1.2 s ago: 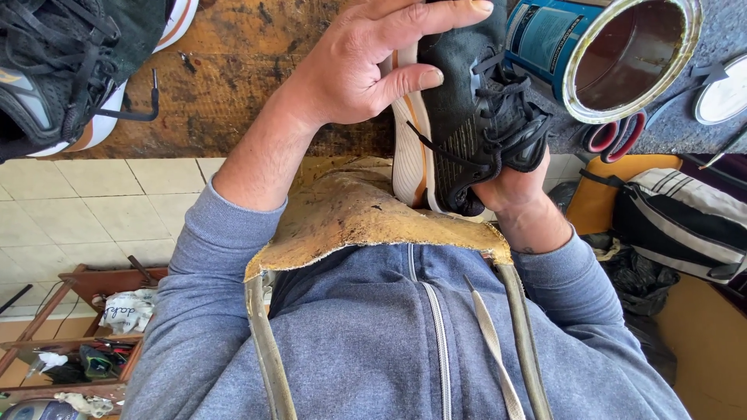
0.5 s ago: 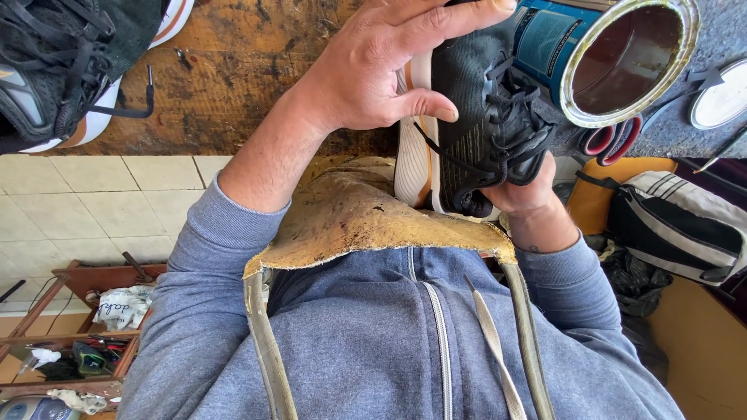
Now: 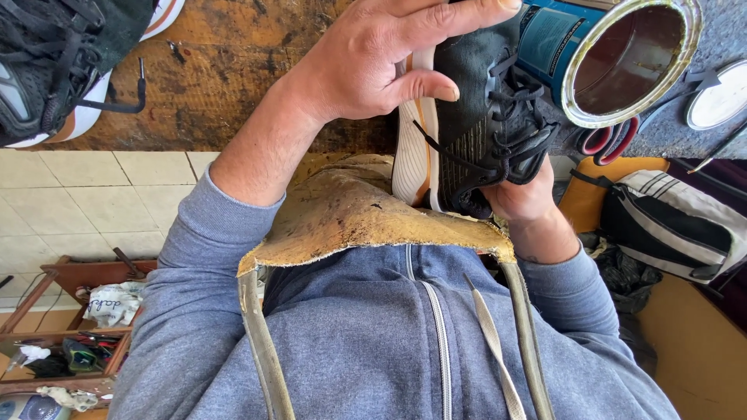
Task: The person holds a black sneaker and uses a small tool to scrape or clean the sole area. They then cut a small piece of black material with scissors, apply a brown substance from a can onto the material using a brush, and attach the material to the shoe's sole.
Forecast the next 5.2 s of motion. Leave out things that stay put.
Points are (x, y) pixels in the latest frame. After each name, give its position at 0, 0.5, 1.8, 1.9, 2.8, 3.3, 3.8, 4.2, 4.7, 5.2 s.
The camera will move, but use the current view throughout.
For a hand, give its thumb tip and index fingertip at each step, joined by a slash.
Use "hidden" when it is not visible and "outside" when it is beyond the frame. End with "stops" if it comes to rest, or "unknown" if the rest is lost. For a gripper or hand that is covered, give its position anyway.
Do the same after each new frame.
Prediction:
black sneaker with white sole: (473, 100) (479, 98) (477, 98) (477, 97) (476, 96) (474, 97) (470, 91) (474, 92) (472, 96) (472, 83)
right hand: (493, 185)/(492, 162) (483, 165)/(484, 134) (468, 174)/(476, 151) (467, 175)/(474, 153) (476, 205)/(479, 190) (469, 211)/(470, 197) (463, 217)/(462, 205) (461, 223)/(459, 212) (456, 228)/(454, 218) (441, 182)/(439, 169)

